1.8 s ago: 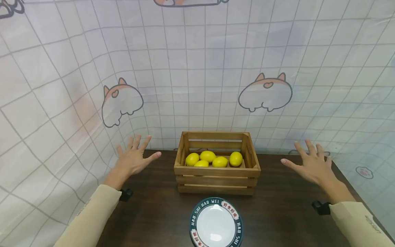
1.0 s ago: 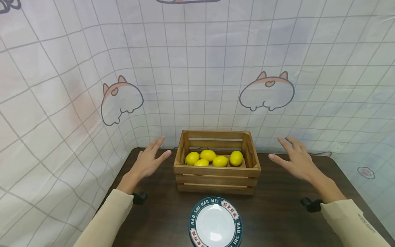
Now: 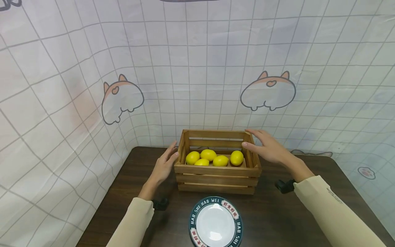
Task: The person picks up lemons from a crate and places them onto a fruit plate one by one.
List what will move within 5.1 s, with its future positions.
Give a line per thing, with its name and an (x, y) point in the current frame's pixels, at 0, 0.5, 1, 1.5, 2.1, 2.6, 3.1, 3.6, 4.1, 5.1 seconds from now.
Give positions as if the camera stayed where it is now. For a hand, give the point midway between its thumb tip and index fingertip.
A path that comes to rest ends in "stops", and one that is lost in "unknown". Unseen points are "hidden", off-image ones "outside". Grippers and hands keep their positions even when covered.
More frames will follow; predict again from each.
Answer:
right hand: (242, 136) (231, 132) (220, 135) (217, 140) (214, 142) (214, 144) (213, 151) (215, 156) (217, 158) (218, 159)

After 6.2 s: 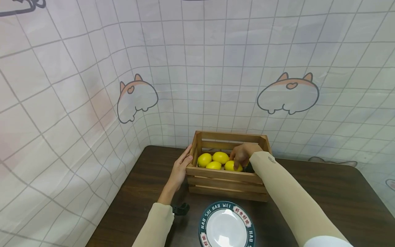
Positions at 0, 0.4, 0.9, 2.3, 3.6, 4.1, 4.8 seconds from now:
yellow lemon: (233, 166) (233, 166) (232, 163) (238, 150) (236, 186) (232, 207) (227, 220)
right hand: (230, 163) (230, 164) (230, 161) (236, 149) (235, 184) (230, 203) (225, 217)

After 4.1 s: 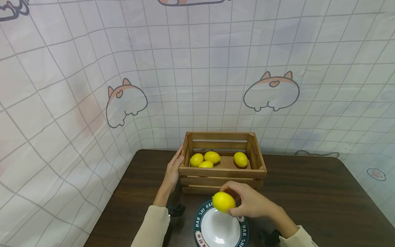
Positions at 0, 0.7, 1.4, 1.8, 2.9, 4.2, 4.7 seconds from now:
yellow lemon: (223, 202) (220, 215) (218, 216) stops
right hand: (222, 198) (218, 213) (215, 213) (214, 212) (224, 187) (219, 143) (213, 138)

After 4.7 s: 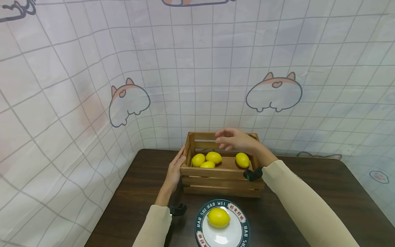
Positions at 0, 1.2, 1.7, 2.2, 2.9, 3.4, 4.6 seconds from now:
yellow lemon: (243, 161) (243, 161) (243, 161) (243, 161) (242, 160) (240, 162) (227, 150)
right hand: (215, 138) (226, 142) (229, 149) (231, 149) (235, 154) (234, 156) (222, 147)

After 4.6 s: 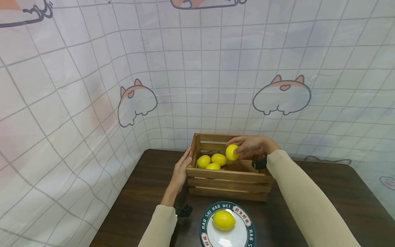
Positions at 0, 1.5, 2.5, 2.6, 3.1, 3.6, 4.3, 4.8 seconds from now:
yellow lemon: (233, 152) (230, 149) (237, 163) (238, 166) (243, 178) (247, 196) (248, 214) (247, 217)
right hand: (228, 149) (225, 149) (233, 162) (234, 164) (240, 176) (243, 192) (245, 208) (244, 211)

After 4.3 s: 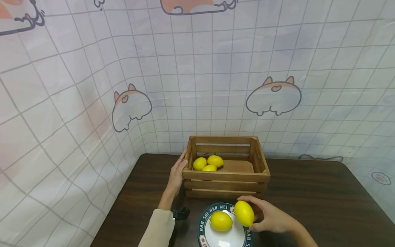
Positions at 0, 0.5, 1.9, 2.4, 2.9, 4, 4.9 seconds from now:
yellow lemon: (244, 213) (243, 216) (236, 221) stops
right hand: (241, 208) (240, 211) (237, 211) (239, 202) (242, 182) (223, 136) (213, 138)

